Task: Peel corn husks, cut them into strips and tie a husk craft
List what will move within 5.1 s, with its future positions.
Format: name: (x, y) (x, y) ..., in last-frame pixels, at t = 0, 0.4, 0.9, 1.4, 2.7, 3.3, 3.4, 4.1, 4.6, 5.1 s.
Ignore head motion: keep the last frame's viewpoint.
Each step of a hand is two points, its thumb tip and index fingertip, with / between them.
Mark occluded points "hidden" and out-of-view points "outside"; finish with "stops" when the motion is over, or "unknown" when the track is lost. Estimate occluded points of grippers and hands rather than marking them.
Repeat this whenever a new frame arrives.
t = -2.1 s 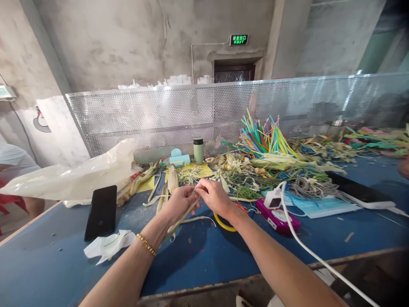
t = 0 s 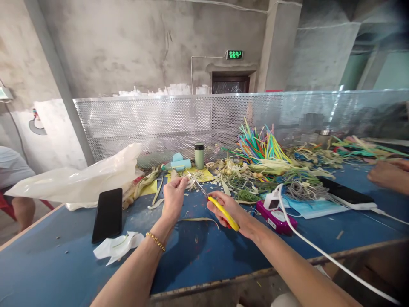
scissors with yellow and red handles: (216, 205) (219, 202) (215, 208) (223, 208) (218, 185) (226, 181) (228, 179) (220, 194) (222, 193) (234, 182)
bundle of pale corn husk strips: (181, 185) (188, 186) (185, 187) (176, 183) (196, 196) (201, 193) (200, 191) (181, 186) (191, 189) (193, 188)
long narrow corn husk strip: (199, 219) (199, 219) (199, 219) (199, 219) (193, 237) (190, 235) (187, 236) (183, 227) stops
left hand: (189, 176)/(190, 185) (196, 180)/(197, 187) (194, 180)/(193, 190) (186, 175)/(179, 187) (200, 189)/(200, 198) (206, 191)/(205, 203) (205, 188)/(202, 200) (193, 177)/(191, 186) (200, 181)/(200, 190) (202, 183)/(201, 191)
right hand: (204, 203)/(207, 200) (212, 201)/(211, 199) (205, 212)/(206, 200) (217, 211)/(213, 198) (208, 196)/(209, 186) (207, 187)/(210, 178) (210, 182)/(213, 175) (204, 203)/(206, 192) (206, 198)/(206, 191) (217, 185)/(216, 179)

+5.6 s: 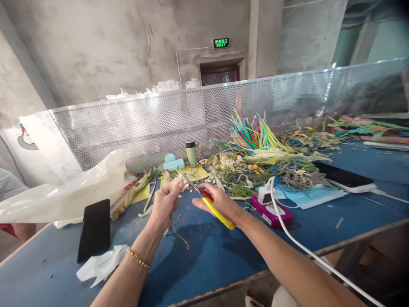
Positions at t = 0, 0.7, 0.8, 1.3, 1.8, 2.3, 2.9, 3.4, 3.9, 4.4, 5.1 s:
scissors with yellow and red handles: (206, 199) (208, 198) (209, 197) (219, 196) (218, 206) stops
bundle of pale corn husk strips: (174, 191) (175, 193) (175, 193) (173, 200) (175, 205) (175, 204) (181, 209) (180, 210) (180, 210) (175, 210) (176, 211)
left hand: (185, 182)/(176, 193) (187, 184)/(179, 194) (187, 184)/(180, 193) (180, 182)/(185, 184) (182, 184)/(188, 186) (180, 183)/(183, 187) (187, 188)/(191, 193) (188, 188)/(193, 195) (188, 188)/(193, 198) (187, 187)/(188, 194) (189, 189)/(191, 198)
right hand: (195, 203)/(196, 192) (196, 199)/(200, 201) (197, 194)/(199, 195) (214, 193)/(216, 189) (205, 191)/(211, 189) (178, 181)/(182, 186) (184, 184)/(187, 189) (183, 183)/(187, 188) (183, 185)/(186, 190) (184, 180)/(187, 189) (184, 185)/(185, 189)

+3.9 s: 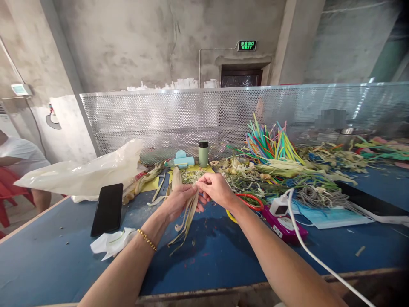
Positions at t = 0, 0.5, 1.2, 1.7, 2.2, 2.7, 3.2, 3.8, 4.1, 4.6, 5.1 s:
bundle of pale corn husk strips: (191, 206) (186, 205) (186, 206) (188, 206) (182, 211) (195, 191) (187, 199) (174, 192) (191, 177) (184, 181) (192, 189)
left hand: (203, 186)/(206, 197) (200, 185)/(200, 192) (202, 188)/(203, 196) (203, 186)/(206, 198) (203, 188)/(200, 199) (199, 190)/(201, 199) (188, 202)/(189, 205) (177, 186)/(177, 190) (195, 179)/(198, 181) (187, 172)/(189, 176) (206, 188)/(202, 197)
right hand: (196, 183)/(198, 188) (198, 177)/(200, 188) (197, 183)/(197, 187) (196, 183)/(197, 187) (195, 186)/(196, 190) (206, 174)/(209, 179) (192, 200)/(185, 192) (214, 185)/(213, 193) (205, 180)/(206, 189) (186, 191)/(187, 201) (193, 179)/(197, 188)

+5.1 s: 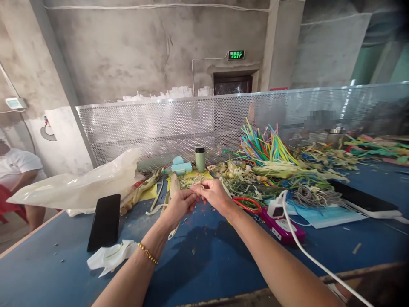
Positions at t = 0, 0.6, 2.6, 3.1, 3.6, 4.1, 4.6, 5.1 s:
bundle of pale corn husk strips: (189, 195) (179, 210) (193, 200) (187, 205) (188, 207) (186, 209) (180, 208) (184, 211)
thin green tying string: hidden hidden hidden (240, 169) (225, 177) (207, 182) (201, 190) (199, 191)
left hand: (203, 194)/(199, 203) (195, 188)/(194, 195) (198, 175)/(199, 180) (190, 181)/(190, 185) (194, 183)/(195, 188) (195, 186)/(196, 191) (190, 187)/(192, 191) (196, 189)/(195, 193)
right hand: (190, 186)/(194, 194) (212, 168)/(212, 173) (241, 196)/(238, 199) (239, 159)/(235, 164) (224, 171)/(225, 177) (205, 181)/(210, 186) (208, 196)/(206, 200) (202, 189)/(202, 194)

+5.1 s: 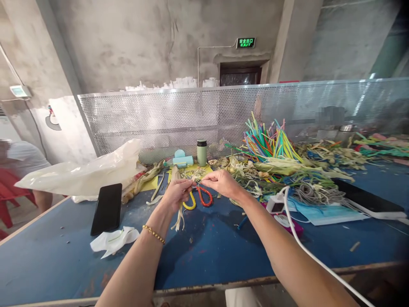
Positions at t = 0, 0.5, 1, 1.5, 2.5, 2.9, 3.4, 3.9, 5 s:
bundle of pale corn husk strips: (183, 202) (187, 206) (185, 206) (187, 206) (186, 190) (187, 197) (186, 193) (179, 203) (186, 192)
left hand: (196, 181)/(194, 186) (197, 182)/(196, 184) (198, 182)/(196, 187) (200, 183)/(199, 187) (188, 187)/(191, 193) (198, 188)/(200, 196) (191, 185)/(191, 193) (197, 184)/(195, 189) (197, 193)/(198, 200)
right hand: (202, 182)/(202, 187) (202, 180)/(201, 185) (203, 178)/(201, 184) (205, 179)/(205, 186) (200, 185)/(199, 192) (204, 181)/(203, 185) (196, 188)/(196, 194) (203, 183)/(204, 189) (202, 185)/(203, 187)

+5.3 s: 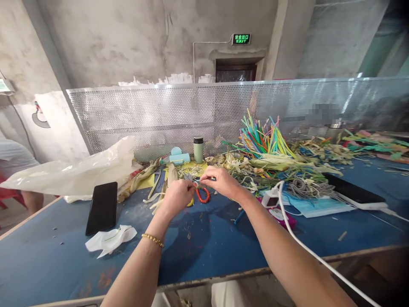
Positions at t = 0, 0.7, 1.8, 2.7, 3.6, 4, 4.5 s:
left hand: (193, 188)/(193, 196) (197, 181)/(195, 188) (196, 183)/(192, 192) (201, 183)/(194, 190) unknown
right hand: (202, 181)/(201, 184) (192, 182)/(195, 177) (199, 179)/(199, 181) (197, 180)/(196, 182) (193, 178)/(198, 183) stops

